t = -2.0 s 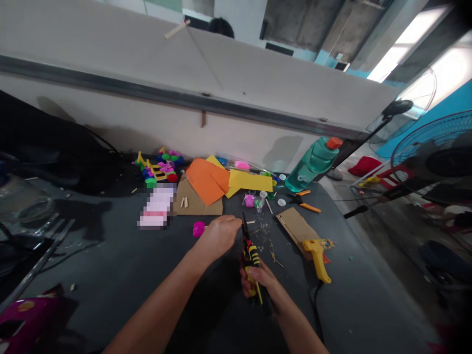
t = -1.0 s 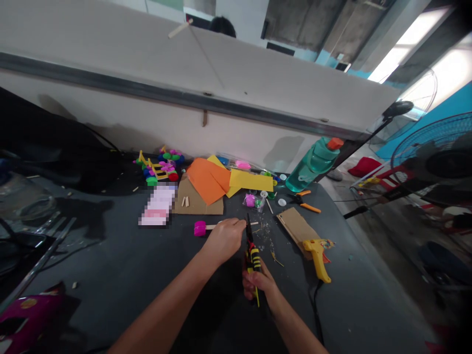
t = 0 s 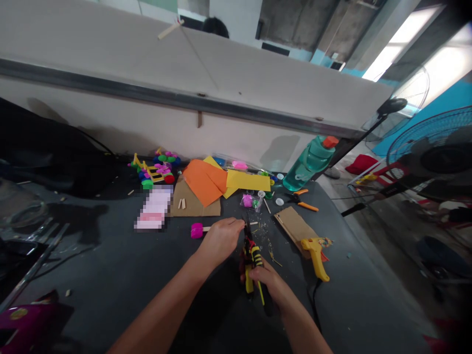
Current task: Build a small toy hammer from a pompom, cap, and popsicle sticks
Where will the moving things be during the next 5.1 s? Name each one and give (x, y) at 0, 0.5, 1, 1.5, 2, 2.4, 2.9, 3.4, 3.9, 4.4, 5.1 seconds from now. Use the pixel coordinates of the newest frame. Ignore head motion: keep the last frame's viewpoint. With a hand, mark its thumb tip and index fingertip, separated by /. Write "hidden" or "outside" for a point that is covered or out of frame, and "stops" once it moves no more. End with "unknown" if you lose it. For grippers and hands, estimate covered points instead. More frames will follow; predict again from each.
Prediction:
yellow and black snips: (253, 258) (256, 257) (253, 257) (257, 256) (252, 260) (244, 253) (239, 256) (239, 261) (240, 260) (238, 263) (251, 256)
trimmed wooden stick piece: (246, 224) (248, 226) (248, 228) (242, 222) (242, 225) (230, 228) (224, 233) (224, 237) (224, 236) (223, 236) (228, 234)
left hand: (238, 227)/(243, 232) (239, 230)/(246, 230) (242, 231)/(247, 235) (242, 220)/(242, 230) (242, 224)/(241, 233) (232, 225)/(231, 235) (225, 231)/(225, 240) (224, 234)/(224, 247) (226, 235)/(227, 245) (224, 236)/(224, 249) (228, 233)/(231, 237)
right hand: (250, 273)/(244, 258) (246, 268)/(244, 259) (242, 270)/(246, 262) (250, 268)/(247, 254) (243, 273)/(246, 253) (241, 268)/(246, 251) (239, 271)/(243, 254) (239, 277)/(244, 261) (238, 273)/(244, 255) (236, 278)/(244, 264) (242, 270)/(247, 256)

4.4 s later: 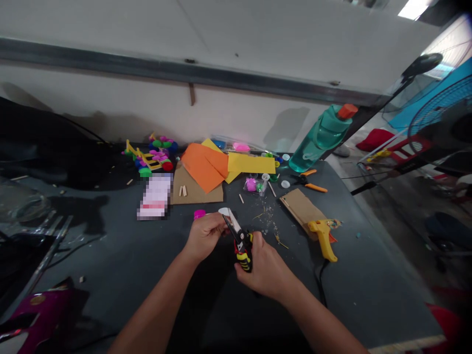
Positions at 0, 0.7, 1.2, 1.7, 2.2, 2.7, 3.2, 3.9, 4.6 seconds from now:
yellow and black snips: (243, 248) (255, 241) (244, 246) (245, 248) (250, 245) (246, 246) (244, 249) (247, 248) (265, 224)
trimmed wooden stick piece: (226, 223) (230, 221) (225, 220) (227, 222) (229, 220) (225, 222) (226, 222) (228, 224) (242, 231)
left hand: (226, 223)/(227, 236) (231, 220)/(234, 224) (227, 220)/(229, 230) (226, 221)/(228, 232) (228, 220)/(231, 227) (225, 221)/(227, 234) (226, 221)/(227, 234) (228, 223)/(226, 236) (241, 227)/(246, 227)
right hand: (241, 262)/(249, 249) (247, 256)/(251, 242) (242, 261)/(249, 246) (246, 260)/(251, 250) (246, 260)/(253, 247) (246, 262)/(251, 247) (243, 266)/(248, 250) (248, 260)/(252, 250) (262, 236)/(274, 222)

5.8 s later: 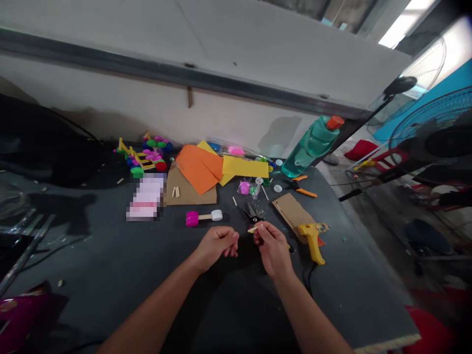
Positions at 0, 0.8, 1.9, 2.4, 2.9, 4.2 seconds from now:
yellow and black snips: (260, 224) (260, 229) (242, 245) stops
trimmed wooden stick piece: (253, 229) (228, 221) (219, 221) stops
left hand: (241, 235)/(240, 245) (229, 223)/(230, 222) (224, 220)/(223, 228) (224, 219)/(223, 227) (226, 221)/(224, 230) (223, 219)/(221, 230)
right hand: (259, 227)/(257, 226) (261, 242)/(270, 224) (247, 259)/(247, 235) (246, 260)/(244, 238) (245, 261)/(243, 237) (239, 259)/(244, 242)

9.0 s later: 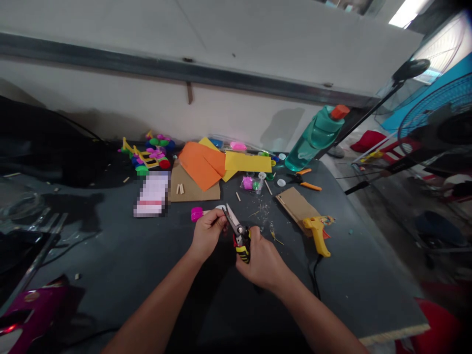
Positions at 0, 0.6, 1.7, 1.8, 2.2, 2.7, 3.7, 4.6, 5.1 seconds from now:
yellow and black snips: (242, 243) (247, 239) (242, 241) (242, 241) (242, 242) (243, 242) (265, 222) (262, 222) (246, 238)
trimmed wooden stick piece: (223, 216) (226, 213) (223, 216) (223, 215) (223, 216) (224, 217) (238, 222) (226, 212) (224, 212)
left hand: (227, 217)/(227, 224) (228, 214)/(227, 216) (226, 216)/(226, 222) (226, 216)/(226, 222) (226, 216)/(226, 224) (225, 218)/(227, 223) (237, 221)/(234, 225) (229, 213)/(228, 214) (227, 213)/(227, 216)
right hand: (242, 254)/(247, 242) (244, 252)/(249, 239) (243, 252)/(247, 240) (242, 252)/(247, 240) (242, 253)/(247, 240) (243, 254)/(246, 242) (254, 227)/(253, 215) (263, 237)/(269, 216) (248, 251)/(249, 230)

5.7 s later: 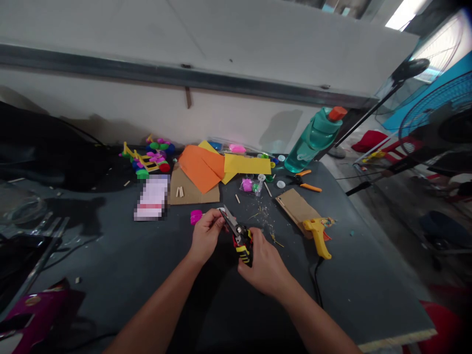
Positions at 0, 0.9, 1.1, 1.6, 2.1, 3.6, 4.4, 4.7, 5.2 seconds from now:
yellow and black snips: (242, 242) (240, 245) (239, 245) (243, 244) (241, 246) (264, 223) (260, 237) stops
trimmed wooden stick piece: (221, 215) (221, 217) (221, 218) (223, 218) (222, 219) (226, 216) (219, 231) (220, 226) (222, 223)
short wooden stick offcut: (237, 199) (237, 199) (237, 199) (237, 199) (237, 199) (237, 199) (237, 199) (236, 200) (233, 223)
left hand: (226, 219)/(227, 221) (226, 218)/(228, 219) (225, 219)/(226, 220) (224, 219)/(225, 221) (225, 220)/(226, 222) (224, 212)/(229, 209) (224, 233)/(223, 236) (223, 231)/(222, 238) (224, 229)/(226, 233)
right hand: (244, 258)/(245, 235) (241, 258)/(244, 238) (240, 260)/(242, 241) (245, 259)/(245, 241) (241, 261)/(244, 241) (260, 231)/(273, 214) (271, 195)/(268, 198) (237, 197)/(239, 198) (232, 222)/(232, 217)

